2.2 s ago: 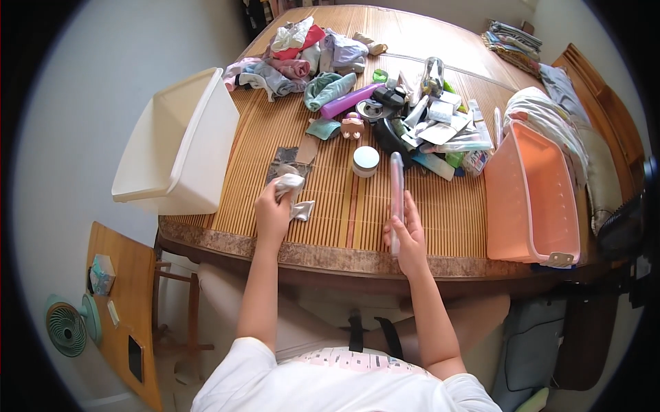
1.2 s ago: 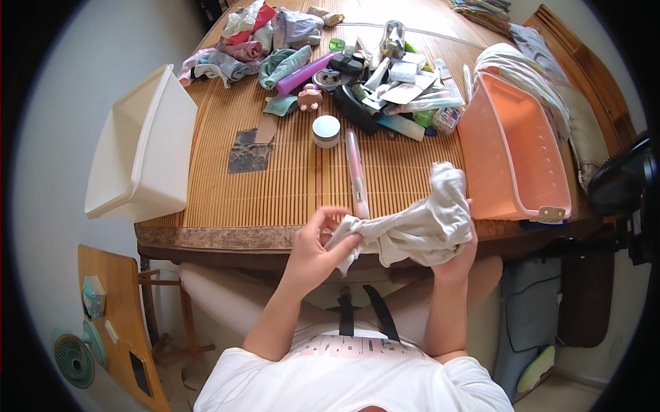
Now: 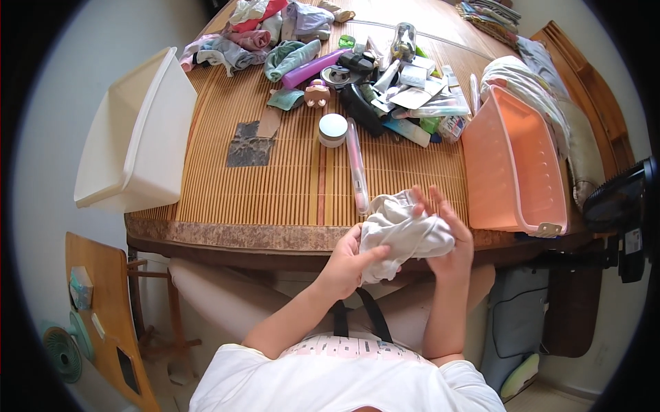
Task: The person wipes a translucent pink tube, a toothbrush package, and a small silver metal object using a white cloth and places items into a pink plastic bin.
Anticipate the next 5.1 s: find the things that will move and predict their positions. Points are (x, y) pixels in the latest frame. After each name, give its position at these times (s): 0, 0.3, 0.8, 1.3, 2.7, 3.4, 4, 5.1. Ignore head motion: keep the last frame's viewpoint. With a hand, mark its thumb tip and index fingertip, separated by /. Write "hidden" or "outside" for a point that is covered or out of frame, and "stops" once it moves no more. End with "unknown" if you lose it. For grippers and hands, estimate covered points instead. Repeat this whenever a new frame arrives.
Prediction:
white cloth: (402, 235) (388, 237) (384, 278) (446, 235) (419, 224) (371, 230) (338, 272) (411, 219)
translucent pink toothbrush case: (357, 167) (357, 167) (357, 167) (355, 164) (401, 234) (405, 187) (316, 195) (411, 222)
left hand: (384, 243)/(385, 229) (388, 270)/(382, 243) (345, 310)/(306, 299) (367, 194)/(339, 177) (370, 276)/(362, 250) (362, 255)/(328, 218) (303, 188)/(332, 174) (362, 265)/(357, 232)
right hand: (446, 205)/(435, 188) (400, 269)/(391, 268) (475, 319)/(469, 292) (466, 238)/(489, 195) (459, 175)/(437, 181) (382, 206)/(368, 196) (344, 255)/(324, 258) (483, 175)/(441, 182)

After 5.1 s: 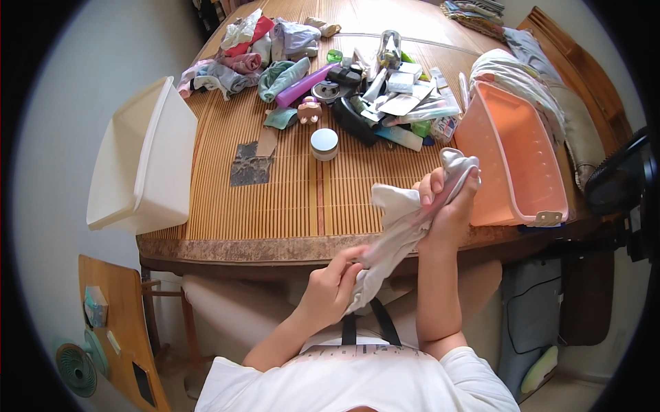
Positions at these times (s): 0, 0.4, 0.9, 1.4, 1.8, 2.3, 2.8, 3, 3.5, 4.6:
white cloth: (404, 221) (381, 210) (502, 259) (548, 233) (420, 245) (253, 224) (412, 141) (400, 159) (407, 207) (367, 197)
translucent pink toothbrush case: (407, 225) (405, 185) (514, 132) (413, 114) stops
pink plastic bin: (511, 158) (511, 158) (511, 158) (508, 159) (290, 171) (195, 169) stops
clear case with green toothbrush: (424, 115) (424, 115) (424, 115) hidden hidden hidden (425, 122) (401, 159) (350, 180) (389, 218)
left hand: (362, 270)/(355, 238) (372, 256)/(362, 238) (525, 165)/(501, 130) (492, 203)/(481, 160) (207, 260)/(205, 219) (282, 273)/(249, 276) (343, 209)/(340, 179) (370, 204)/(360, 173) (359, 213)/(365, 209) (362, 207)/(342, 183)
right hand: (472, 171)/(431, 183) (427, 205)/(394, 190) (525, 244)/(525, 229) (562, 215)/(559, 203) (397, 250)/(398, 230) (239, 225)/(243, 192) (415, 134)/(413, 117) (394, 165)/(396, 150) (441, 182)/(427, 175) (372, 225)/(379, 193)

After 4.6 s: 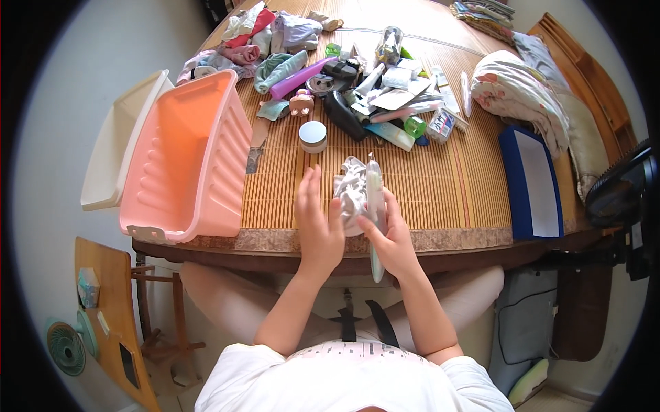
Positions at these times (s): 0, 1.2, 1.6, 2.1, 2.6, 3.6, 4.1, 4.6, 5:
white cloth: (352, 193) (378, 238) (345, 221) (384, 231) (373, 220) (337, 231) (355, 249) (368, 237) (370, 249)
clear case with green toothbrush: (375, 216) (372, 240) (373, 204) (382, 230) (376, 226) (355, 160) (365, 157) (292, 186) (330, 205)
left hand: (345, 203)/(327, 177) (372, 268)/(370, 243) (354, 247)/(344, 230) (368, 262)/(360, 232) (360, 252)/(351, 236) (343, 244)/(340, 228) (274, 243)/(298, 217) (308, 224)/(317, 204) (347, 245)/(348, 218)
right hand: (356, 222)/(367, 190) (431, 181)/(387, 207) (389, 216)/(357, 207) (409, 196)/(388, 184) (396, 186)/(370, 192) (360, 199)/(340, 206) (348, 218)/(346, 222) (401, 217)/(361, 219) (382, 230)/(360, 237)

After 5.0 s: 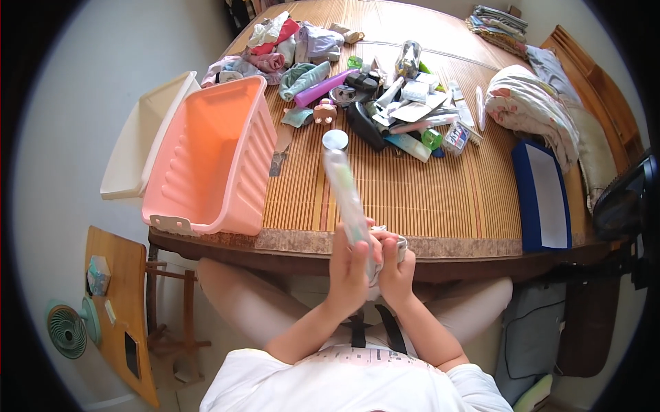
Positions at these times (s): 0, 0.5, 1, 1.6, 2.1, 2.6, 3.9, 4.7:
white cloth: (386, 252) (379, 257) (436, 227) (414, 233) (420, 219) (416, 219) (437, 214) (404, 226)
translucent pink toothbrush case: (423, 124) (423, 124) (423, 124) (423, 124) (423, 124) (423, 124) (418, 239) (401, 245)
clear case with green toothbrush: (350, 209) (306, 220) (344, 207) (402, 261) (319, 213) hidden hidden hidden
left hand: (366, 245)/(367, 221) (296, 224)/(313, 197) (349, 233)/(362, 208) (394, 280)/(409, 292) (299, 252)/(290, 230) (258, 175)/(241, 144) (387, 277)/(387, 256) (377, 294)/(374, 277)
right hand: (398, 234)/(377, 241) (376, 260)/(369, 238) (458, 230)/(442, 214) (447, 191)/(421, 207) (456, 188)/(437, 186) (438, 195)/(418, 186) (458, 212)/(433, 196) (417, 211)/(413, 207)

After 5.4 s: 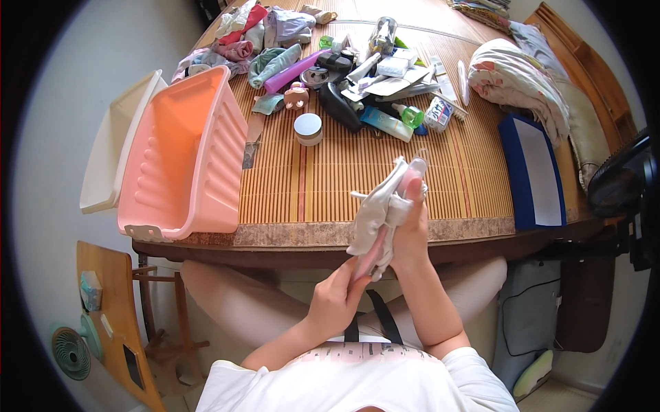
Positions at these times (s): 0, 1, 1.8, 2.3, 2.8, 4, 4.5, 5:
white cloth: (377, 214) (335, 272) (341, 275) (349, 299) (340, 279) (406, 176) (402, 160) (440, 188)
translucent pink toothbrush case: (388, 225) (336, 245) (289, 240) (290, 240) (193, 226) hidden hidden hidden
clear case with gray toothbrush: hidden hidden hidden hidden hidden (423, 114) (427, 144) (430, 189)
left hand: (366, 274)/(360, 257) (307, 190)/(327, 181) (219, 207)/(240, 197) (225, 215)/(249, 200) (190, 214)/(210, 198) (381, 134)/(382, 96) (353, 125)/(351, 107) (404, 216)/(398, 189)
right hand: (404, 183)/(382, 185) (356, 248)/(332, 240) (356, 245)/(320, 245) (345, 229)/(318, 264) (355, 246)/(343, 267) (432, 147)/(419, 148) (397, 144)/(393, 123) (458, 172)/(435, 161)

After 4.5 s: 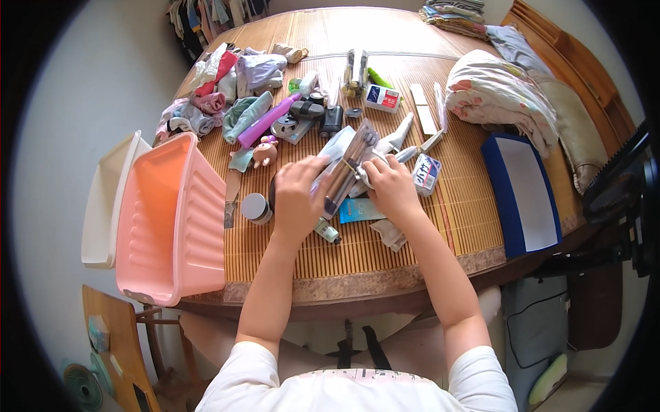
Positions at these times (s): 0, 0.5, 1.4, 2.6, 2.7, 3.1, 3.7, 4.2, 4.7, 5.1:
white cloth: (379, 201) (411, 237) (425, 264) (404, 265) (398, 265) (366, 273) (355, 291) (328, 324) (329, 343) (333, 337)
clear case with gray toothbrush: (399, 187) (401, 240) (383, 290) (372, 288) (372, 287) (370, 269) (374, 262) (324, 290) (286, 276) (263, 281)
left hand: (321, 176)/(318, 157) (375, 270)/(369, 242) (363, 310)/(370, 289) (361, 315)/(356, 283) (361, 311)/(357, 282) (343, 304)/(334, 269) (354, 311)/(340, 283) (306, 288)/(308, 247) (285, 281)/(303, 251) (265, 305)/(296, 265)
right hand: (373, 185)/(366, 164) (427, 220)/(405, 208) (450, 250)/(432, 232) (442, 233)/(412, 233) (424, 240)/(396, 238) (414, 261)/(368, 232) (362, 261)/(357, 233) (326, 287)/(314, 290) (317, 298)/(306, 319) (334, 295)/(316, 298)

